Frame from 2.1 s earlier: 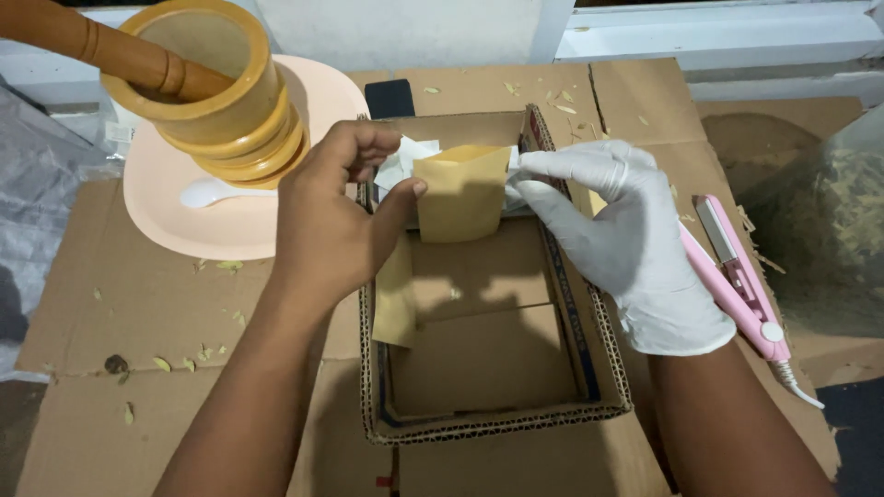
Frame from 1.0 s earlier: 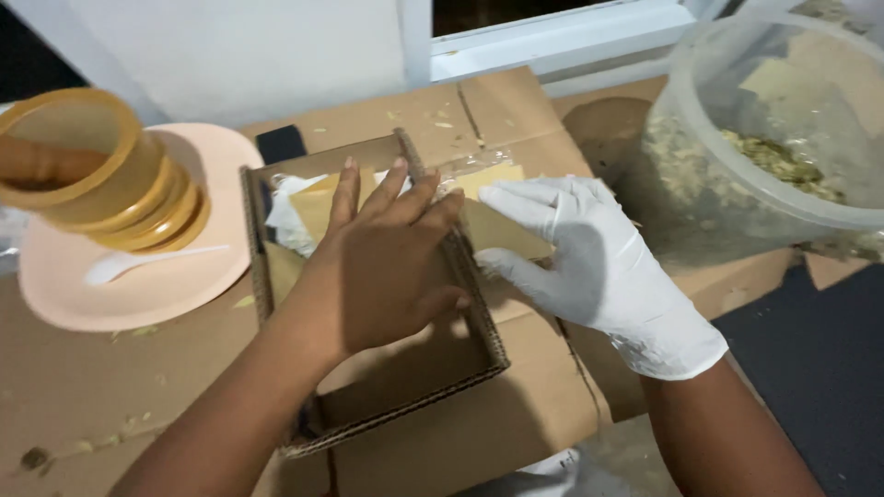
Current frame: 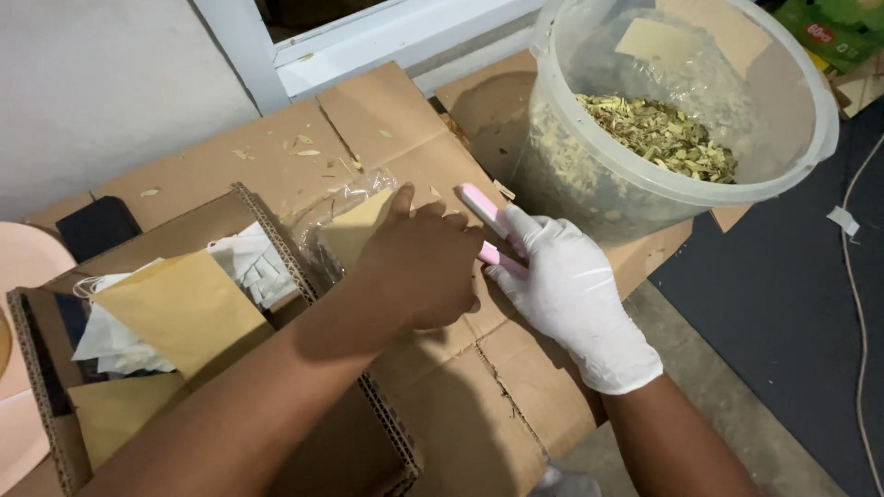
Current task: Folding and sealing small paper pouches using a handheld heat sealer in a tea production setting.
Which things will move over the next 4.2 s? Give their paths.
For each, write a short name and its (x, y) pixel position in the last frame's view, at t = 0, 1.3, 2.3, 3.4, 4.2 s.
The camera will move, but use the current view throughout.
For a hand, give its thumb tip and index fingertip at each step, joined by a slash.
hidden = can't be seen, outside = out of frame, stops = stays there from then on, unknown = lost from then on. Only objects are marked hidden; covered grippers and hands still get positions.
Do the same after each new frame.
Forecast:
kraft paper pouch: (186, 313) (193, 365) (202, 375) (186, 407) (183, 427)
pink handheld heat sealer: (497, 237) (179, 322) (155, 367) (122, 407) (147, 383)
left hand: (477, 302)/(472, 245) (159, 366)/(130, 363) (173, 381)/(151, 370) (174, 399)/(140, 362) (162, 400)/(137, 358)
right hand: (491, 274)/(498, 229) (224, 350)/(148, 282) (179, 383)/(151, 337) (129, 417)/(98, 405) (143, 398)/(125, 389)

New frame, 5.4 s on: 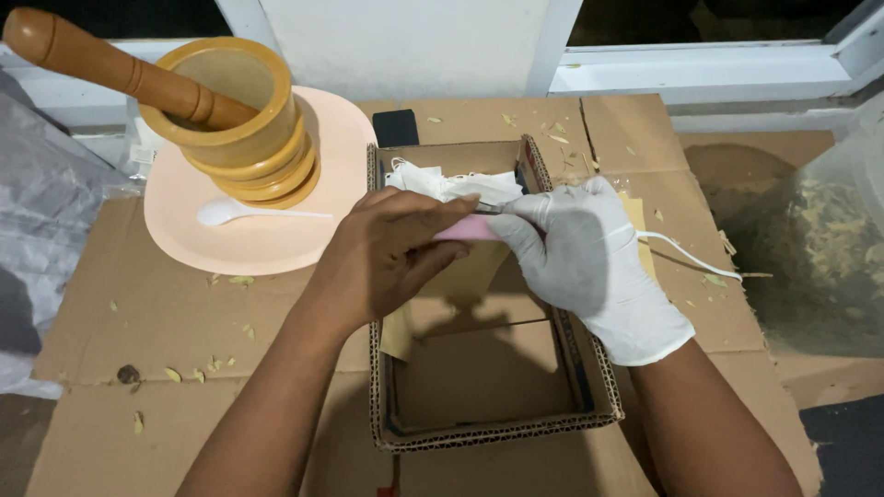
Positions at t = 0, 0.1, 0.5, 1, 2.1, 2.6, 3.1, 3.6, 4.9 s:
kraft paper pouch: (468, 273) (471, 267) (474, 240) (471, 245) (473, 251) (469, 258) (471, 261) (469, 247) (470, 247)
left hand: (464, 251)/(477, 203) (465, 261)/(459, 172) (452, 254)/(456, 200) (446, 256)/(430, 250) (455, 261)/(436, 250) (460, 263)/(438, 246) (467, 263)/(423, 251) (461, 252)/(443, 247) (463, 252)/(445, 247)
right hand: (492, 217)/(511, 240) (499, 212)/(506, 238) (524, 198)/(544, 243) (506, 211)/(520, 242) (501, 217)/(528, 236) (495, 214)/(522, 237) (500, 209)/(540, 242) (495, 211)/(521, 238) (490, 211)/(513, 241)

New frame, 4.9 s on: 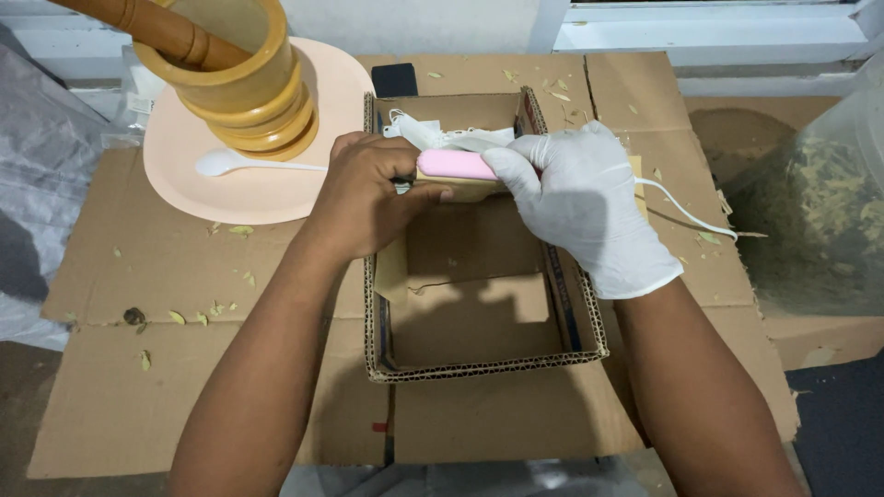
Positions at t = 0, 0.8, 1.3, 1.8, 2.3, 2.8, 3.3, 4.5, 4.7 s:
kraft paper pouch: (464, 191) (462, 191) (459, 191) (462, 191) (460, 186) (456, 201) (456, 205) (464, 179) (464, 172)
pink handheld heat sealer: (466, 166) (465, 166) (463, 165) (464, 163) (463, 156) (466, 146) (460, 153) (479, 125) (474, 105)
left hand: (458, 196)/(439, 191) (459, 196)/(434, 193) (460, 196)/(422, 198) (453, 191)/(437, 189) (452, 186)/(434, 187) (476, 198)/(461, 117) (454, 191)/(457, 130) (448, 161)/(429, 151) (459, 153)/(441, 146)
right hand: (485, 152)/(507, 186) (483, 151)/(505, 186) (483, 153)/(504, 187) (489, 143)/(535, 192) (488, 137)/(540, 186) (489, 136)/(503, 166) (476, 146)/(490, 166) (505, 118)/(528, 157) (496, 98)/(540, 135)

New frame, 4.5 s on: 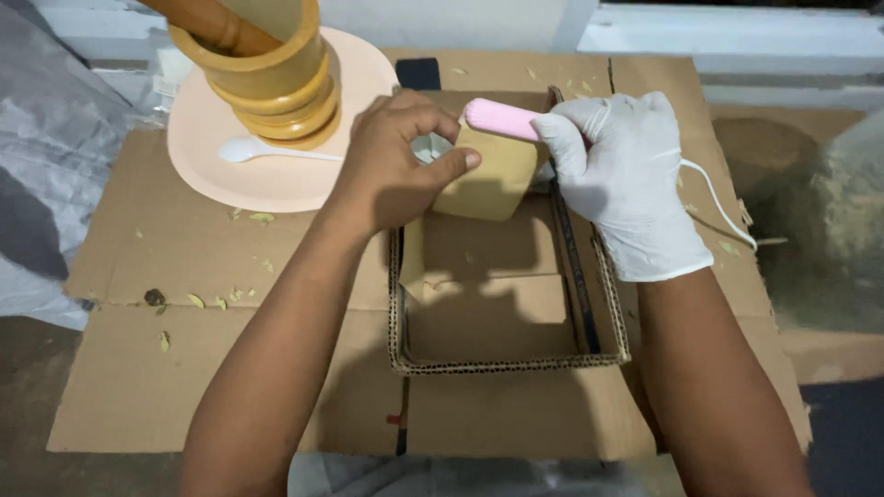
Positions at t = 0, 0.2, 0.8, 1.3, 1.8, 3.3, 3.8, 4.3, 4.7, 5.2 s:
kraft paper pouch: (490, 175) (490, 168) (485, 158) (479, 168) (480, 169) (482, 175) (481, 174) (482, 173) (482, 171) (485, 162)
pink handheld heat sealer: (508, 121) (504, 100) (502, 111) (495, 127) (495, 132) (495, 135) (494, 136) (495, 134) (497, 130) (539, 106)
left hand: (476, 156)/(457, 145) (487, 149)/(467, 141) (477, 145)/(451, 140) (474, 159)/(446, 153) (476, 162)/(451, 155) (474, 165)/(457, 141) (473, 165)/(458, 140) (469, 170)/(458, 111) (467, 164)/(454, 96) (464, 156)/(449, 95)
right hand: (537, 115)/(555, 156) (528, 94)/(568, 134) (526, 109)/(546, 140) (514, 121)/(535, 144) (510, 127)/(535, 144) (515, 131)/(539, 147) (513, 131)/(539, 145) (510, 130)/(540, 144) (510, 126)/(534, 138) (538, 119)/(556, 118)

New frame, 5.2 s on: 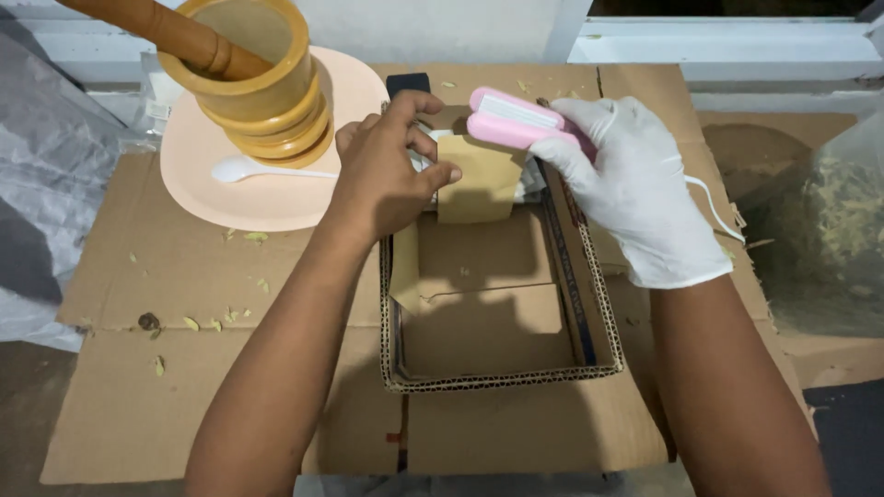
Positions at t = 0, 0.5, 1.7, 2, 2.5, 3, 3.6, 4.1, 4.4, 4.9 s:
kraft paper pouch: (478, 179) (479, 168) (479, 168) (479, 168) (479, 168) (479, 168) (477, 178) (471, 202) (476, 215) (464, 231)
pink handheld heat sealer: (529, 126) (553, 120) (743, 253) (736, 254) (722, 267) stops
left hand: (456, 174)/(440, 115) (454, 164)/(440, 119) (696, 205)/(696, 223) (700, 222)/(691, 247) (639, 178)/(672, 195) (451, 178)/(488, 128) (450, 169)/(481, 122) (449, 191)/(454, 110) (444, 205)/(455, 143) (450, 206)/(451, 160)
right hand: (527, 139)/(546, 136) (548, 156)/(585, 146) (696, 251)/(758, 285) (691, 251)/(749, 292) (688, 214)/(739, 230) (492, 171)/(501, 120) (495, 165)/(480, 116) (489, 178)/(473, 139) (493, 190)/(479, 148) (494, 196)/(466, 157)

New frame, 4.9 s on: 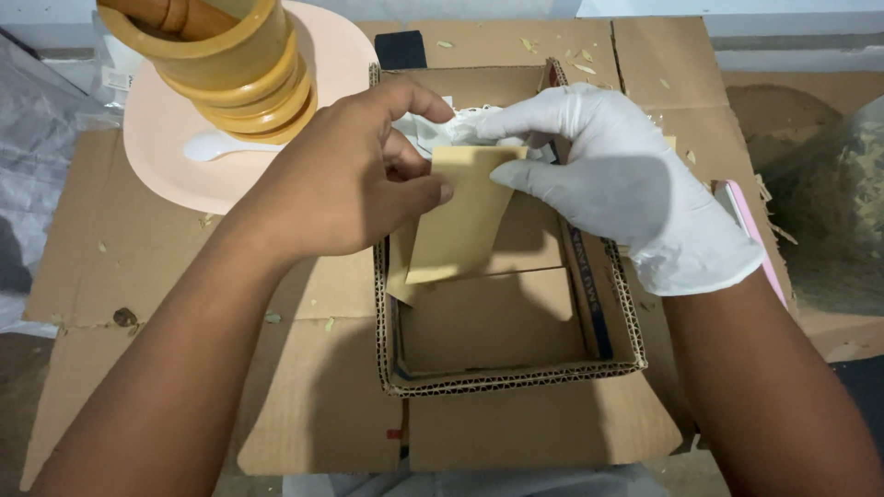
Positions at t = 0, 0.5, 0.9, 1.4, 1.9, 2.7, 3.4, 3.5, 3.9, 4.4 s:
kraft paper pouch: (463, 214) (447, 232) (421, 247) (412, 246) (408, 244) (407, 258) stops
left hand: (446, 187)/(446, 131) (444, 190)/(437, 148) (423, 181)/(418, 157) (410, 190)/(399, 169) (397, 216)/(400, 155) (406, 214)/(419, 171) (469, 201)/(485, 188) (487, 178)/(491, 194) (479, 153)/(486, 167) (478, 152)/(495, 152)
right hand: (497, 173)/(464, 128) (486, 190)/(465, 146) (474, 227)/(456, 184) (461, 264)/(435, 236) (487, 258)/(463, 265) (494, 253)/(430, 235) (552, 201)/(515, 165) (555, 188)/(535, 159) (538, 155)/(500, 121) (540, 142)/(504, 131)

